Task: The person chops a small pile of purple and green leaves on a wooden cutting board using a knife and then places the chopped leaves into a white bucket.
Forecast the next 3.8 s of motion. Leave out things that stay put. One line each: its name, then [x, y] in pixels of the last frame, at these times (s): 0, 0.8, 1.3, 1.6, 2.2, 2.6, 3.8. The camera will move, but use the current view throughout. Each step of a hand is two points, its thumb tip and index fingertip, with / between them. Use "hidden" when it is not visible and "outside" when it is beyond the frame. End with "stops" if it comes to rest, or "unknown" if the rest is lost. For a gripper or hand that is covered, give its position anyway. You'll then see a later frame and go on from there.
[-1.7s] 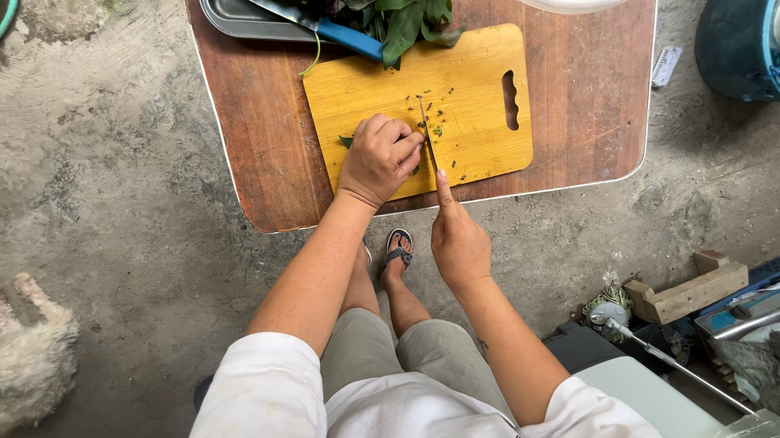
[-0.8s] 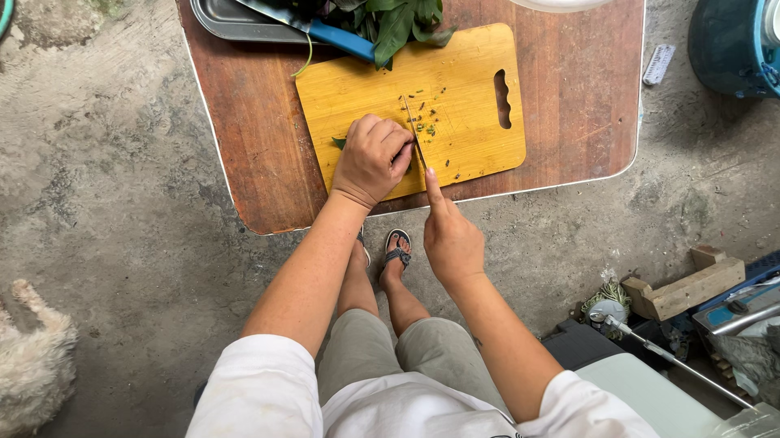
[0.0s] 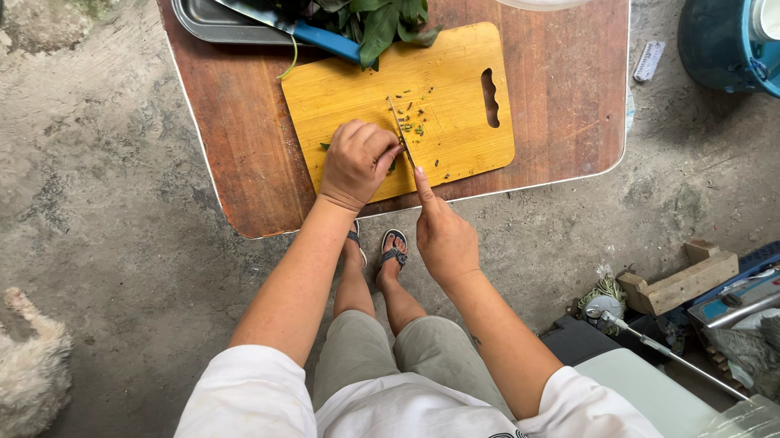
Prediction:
small kitchen knife: [405, 144] [405, 146] [395, 127] [400, 144] [401, 152] [390, 136] [414, 151]
right hand: [426, 215]/[420, 170] [427, 218]/[420, 172] [422, 199]/[412, 152] [425, 214]/[416, 168] [423, 220]/[414, 176] [416, 206]/[405, 161] [435, 219]/[428, 176]

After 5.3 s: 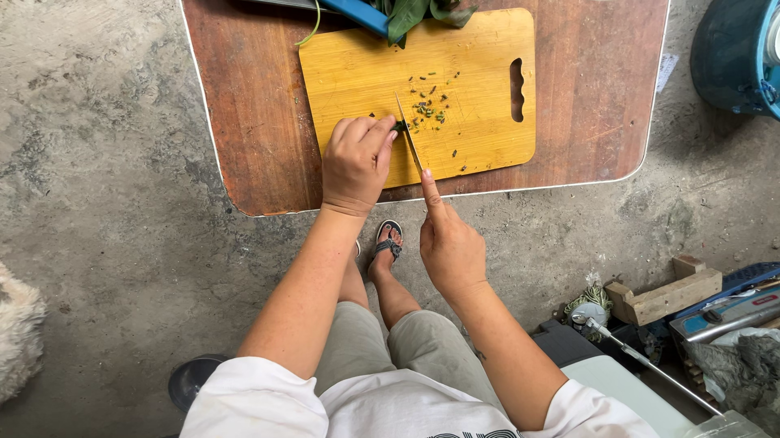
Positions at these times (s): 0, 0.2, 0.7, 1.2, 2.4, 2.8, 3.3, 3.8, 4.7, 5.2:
small kitchen knife: [412, 146] [413, 144] [406, 125] [417, 144] [402, 132] [416, 145] [399, 125] [403, 149] [397, 140] [401, 150]
right hand: [430, 221]/[427, 170] [429, 221]/[429, 171] [422, 204]/[421, 153] [432, 221]/[431, 174] [419, 208]/[416, 160] [427, 223]/[428, 176] [417, 203]/[414, 155] [421, 222]/[416, 175] [417, 215]/[412, 165] [416, 221]/[415, 175]

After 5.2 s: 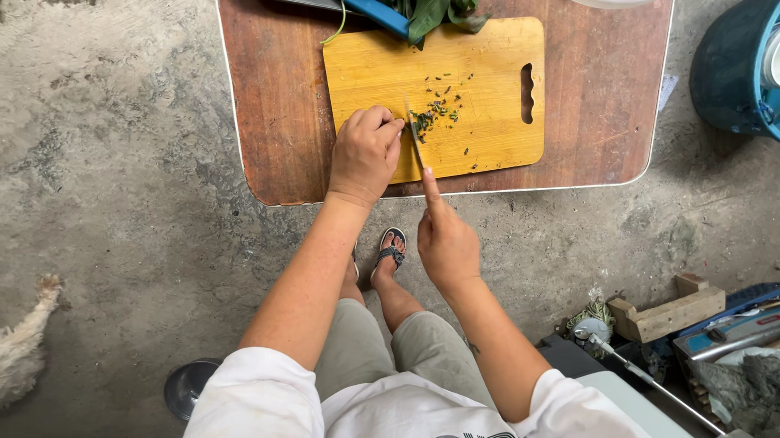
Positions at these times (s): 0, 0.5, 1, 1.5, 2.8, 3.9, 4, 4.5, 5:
small kitchen knife: [416, 142] [407, 127] [419, 148] [403, 132] [403, 133] [397, 117] [400, 134] [397, 131] [405, 156]
right hand: [427, 213]/[429, 166] [420, 203]/[420, 153] [423, 220]/[427, 173] [412, 208]/[414, 159] [413, 208]/[415, 160] [408, 194]/[408, 145] [412, 210]/[413, 162] [407, 208]/[407, 158] [414, 229]/[418, 181]

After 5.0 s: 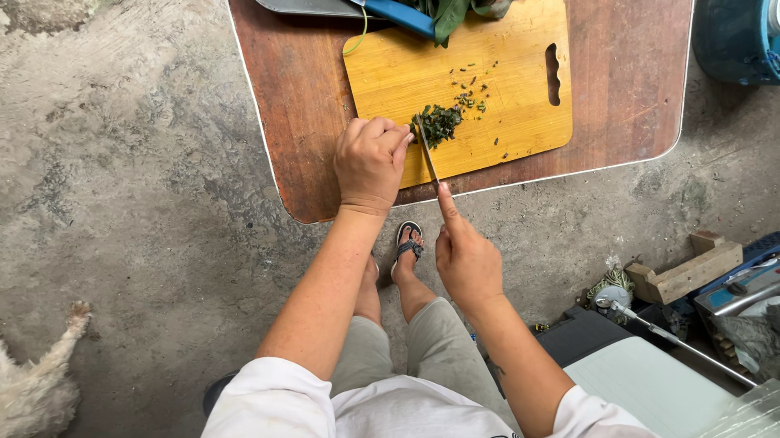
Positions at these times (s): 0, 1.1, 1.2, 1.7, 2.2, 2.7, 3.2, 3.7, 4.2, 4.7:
small kitchen knife: [429, 159] [415, 138] [413, 134] [426, 168] [408, 144] [409, 148] [413, 167] [403, 152] [419, 172] [405, 168]
rolled bunch of green and purple leaves: [403, 135] [402, 135] [401, 134] [402, 136] [397, 138] [395, 138] [396, 139] [390, 140] [391, 139] [386, 134]
left hand: [410, 137]/[408, 134] [403, 140]/[405, 135] [403, 139]/[405, 134] [402, 140]/[403, 137] [400, 143]/[400, 138] [397, 145]/[397, 137] [396, 142]/[393, 134] [388, 146]/[389, 139] [389, 144]/[386, 146] [387, 142]/[383, 143]
right hand: [444, 231]/[445, 183] [431, 215]/[431, 166] [428, 210]/[426, 161] [444, 245]/[441, 195] [432, 220]/[426, 172] [433, 224]/[428, 174] [436, 243]/[430, 193] [431, 228]/[420, 176] [448, 251]/[440, 196] [438, 241]/[424, 189]

